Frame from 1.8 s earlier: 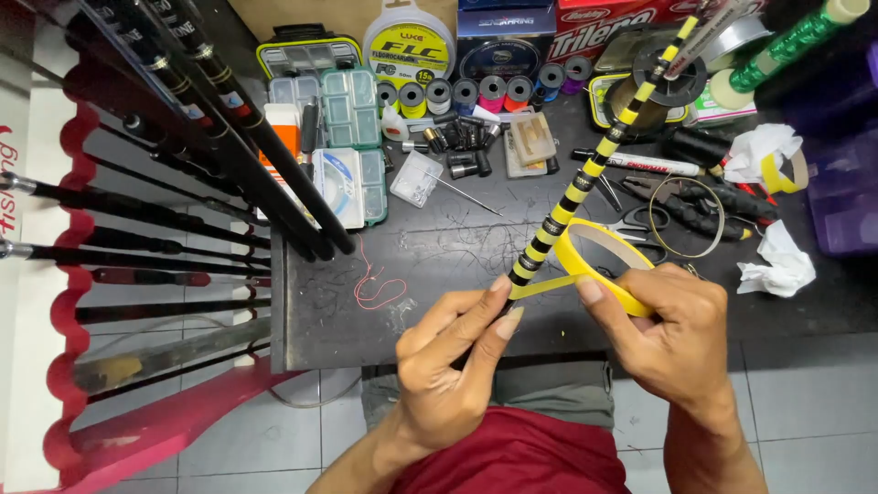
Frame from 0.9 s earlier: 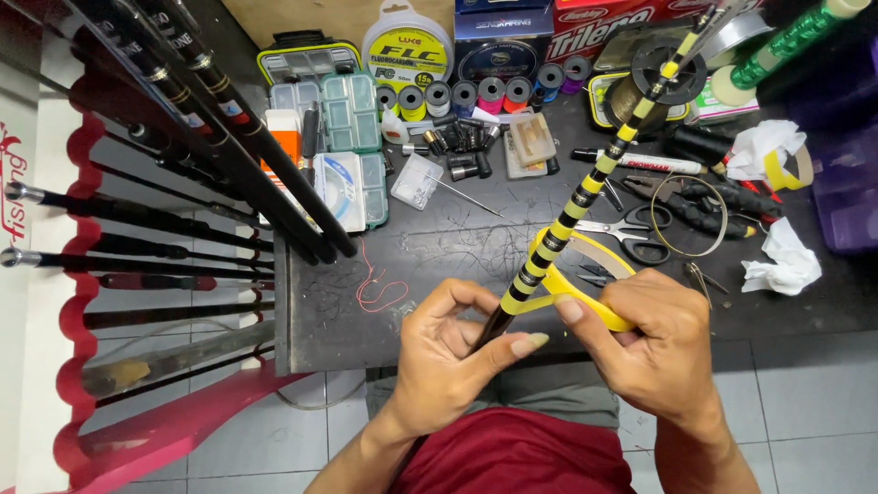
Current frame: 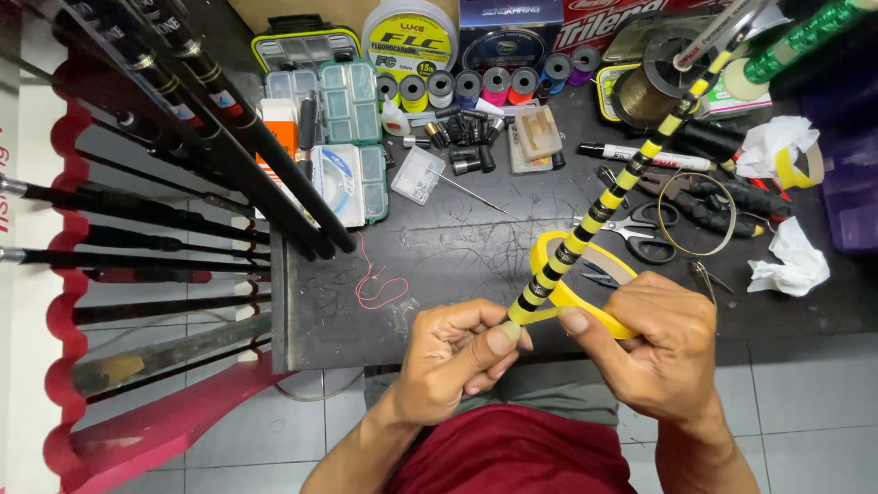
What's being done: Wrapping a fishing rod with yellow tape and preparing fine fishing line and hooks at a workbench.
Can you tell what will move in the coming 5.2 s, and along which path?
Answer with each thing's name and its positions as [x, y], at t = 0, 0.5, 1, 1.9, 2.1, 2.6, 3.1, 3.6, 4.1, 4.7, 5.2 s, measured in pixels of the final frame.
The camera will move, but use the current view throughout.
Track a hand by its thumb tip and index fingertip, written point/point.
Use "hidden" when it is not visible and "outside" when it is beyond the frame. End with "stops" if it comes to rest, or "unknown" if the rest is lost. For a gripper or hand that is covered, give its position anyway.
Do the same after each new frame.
black fishing rod with yellow bands: [523, 310] [532, 335] [536, 316] [531, 302] [529, 304] [516, 328] [498, 346] [504, 345] [500, 345] [523, 321] [496, 345]
large yellow tape roll: [587, 284] [555, 282] [529, 290] [497, 275] [496, 278] [510, 297] [513, 304] [513, 303] [516, 301] [518, 288] [505, 313]
left hand: [509, 334]/[529, 345] [513, 353]/[535, 383] [501, 367]/[510, 327] [385, 492]/[385, 489] [385, 478]/[383, 471] [446, 397]/[452, 376] [495, 366]/[500, 340] [501, 366]/[511, 344] [492, 363]/[510, 342] [413, 445]/[407, 454] [386, 465]/[385, 454]
right hand: [567, 305]/[632, 355] [549, 313]/[603, 345] [543, 323]/[527, 306] [524, 296]/[516, 309] [525, 298]/[505, 294] [529, 328]/[505, 313] [525, 339]/[499, 320] [530, 336]/[502, 321] [523, 334]/[504, 323] [532, 318]/[539, 334] [495, 352]/[480, 335]

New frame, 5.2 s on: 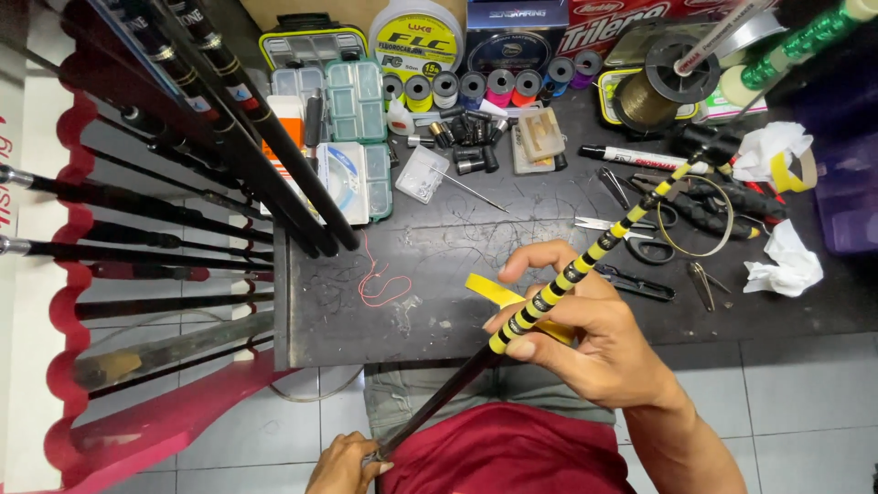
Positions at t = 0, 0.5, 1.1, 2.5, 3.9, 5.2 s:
black fishing rod with yellow bands: [499, 343] [496, 350] [494, 337] [504, 333] [507, 323] [532, 329]
large yellow tape roll: [519, 307] [514, 314] [545, 333] [547, 326] [550, 330] [698, 219]
black thread snips: [632, 283] [632, 283] [632, 283] [607, 339] [651, 276] [651, 276]
left hand: [386, 465]/[385, 453] [428, 448]/[422, 382] [523, 347]/[525, 331] [537, 344]/[538, 327] [544, 338]/[543, 326] [442, 328]/[466, 289]
right hand: [509, 345]/[492, 329] [505, 353]/[488, 336] [557, 368]/[544, 308] [604, 364]/[616, 311] [606, 337]/[574, 298] [520, 342]/[523, 324]

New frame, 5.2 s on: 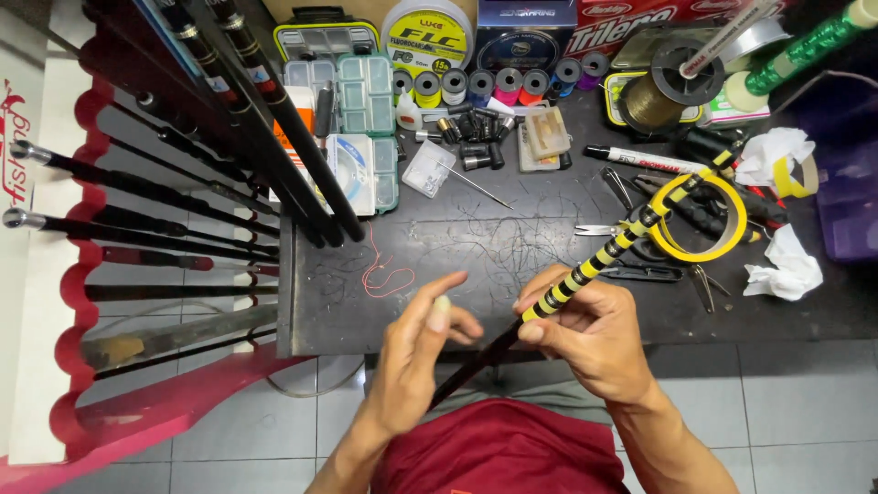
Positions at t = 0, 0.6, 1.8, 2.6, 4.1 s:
black fishing rod with yellow bands: [531, 317] [528, 303] [535, 334] [548, 337] [548, 300]
left hand: [443, 311]/[467, 276] [358, 475]/[369, 442] [460, 398]/[465, 369] [461, 397]/[494, 408] [465, 382]/[458, 414]
right hand: [519, 328]/[523, 312] [510, 307]/[512, 294] [571, 322]/[556, 298] [588, 317]/[558, 307] [562, 281]/[551, 274]

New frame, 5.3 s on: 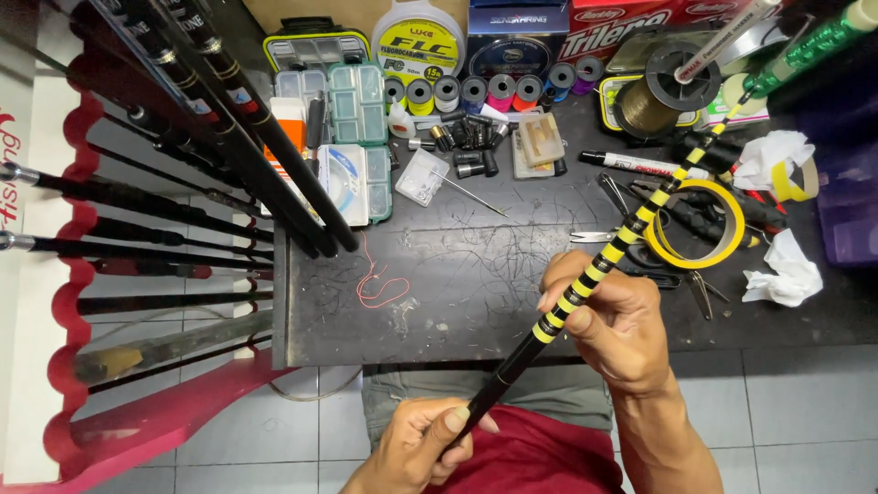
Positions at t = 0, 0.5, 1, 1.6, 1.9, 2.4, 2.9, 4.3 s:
black fishing rod with yellow bands: [545, 331] [551, 337] [552, 336] [517, 300] [464, 250] [525, 161] [546, 156] [474, 93]
left hand: [465, 411]/[496, 432] [465, 421]/[501, 424] [466, 421]/[499, 418] [452, 400]/[470, 388] [433, 371]/[429, 359] [497, 269]/[469, 280] [556, 216]/[493, 239] [473, 180]/[470, 189]
right hand: [572, 312]/[542, 306] [579, 320]/[547, 321] [579, 317]/[550, 324] [586, 315]/[514, 260] [498, 348]/[459, 332] [447, 378]/[436, 380] [395, 481]/[395, 424] [406, 443]/[409, 374]

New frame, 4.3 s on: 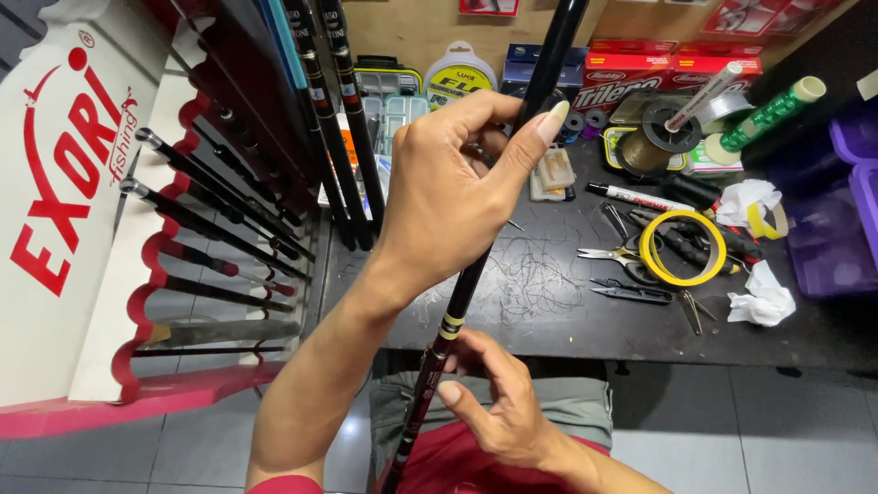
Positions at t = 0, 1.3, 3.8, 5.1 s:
black fishing rod with yellow bands: [543, 89] [576, 106] [651, 187] [575, 235]
left hand: [557, 119]/[544, 139] [583, 148]/[566, 162] [542, 323]/[533, 305] [510, 323]/[507, 292]
right hand: [446, 386]/[449, 334] [431, 383]/[423, 367] unknown

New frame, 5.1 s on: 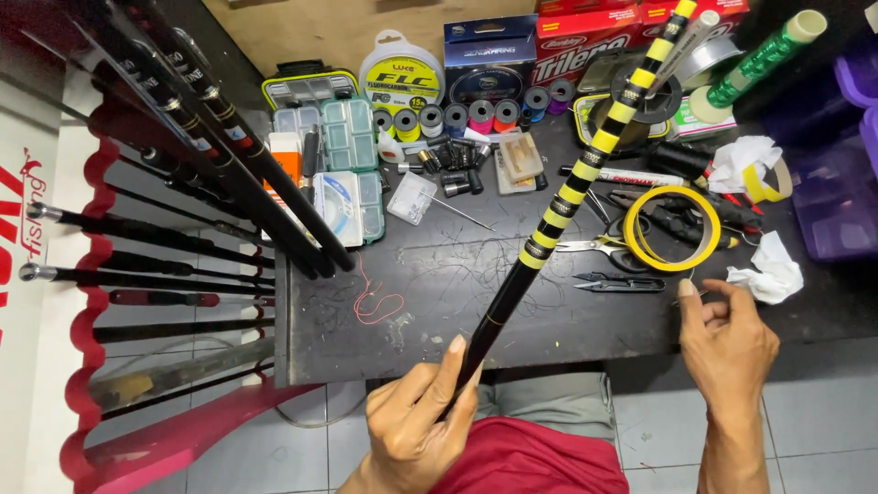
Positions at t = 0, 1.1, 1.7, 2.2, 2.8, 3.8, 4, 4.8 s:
black fishing rod with yellow bands: [531, 259] [518, 242] [553, 268] [557, 268] [555, 270] stops
metal nail clipper: [696, 288] [696, 292] [655, 307] [651, 310] [647, 309] [660, 302] [660, 305] [641, 316]
left hand: [471, 365]/[455, 342] [472, 374]/[442, 344] [485, 418]/[496, 358] [490, 411]/[479, 357] [487, 404]/[471, 359] stops
right hand: [686, 291]/[704, 290] [710, 286]/[698, 285] [649, 329]/[733, 281] [634, 330]/[732, 283] [633, 330]/[731, 289] [660, 329]/[740, 278] [651, 332]/[724, 278] [632, 332]/[720, 294]

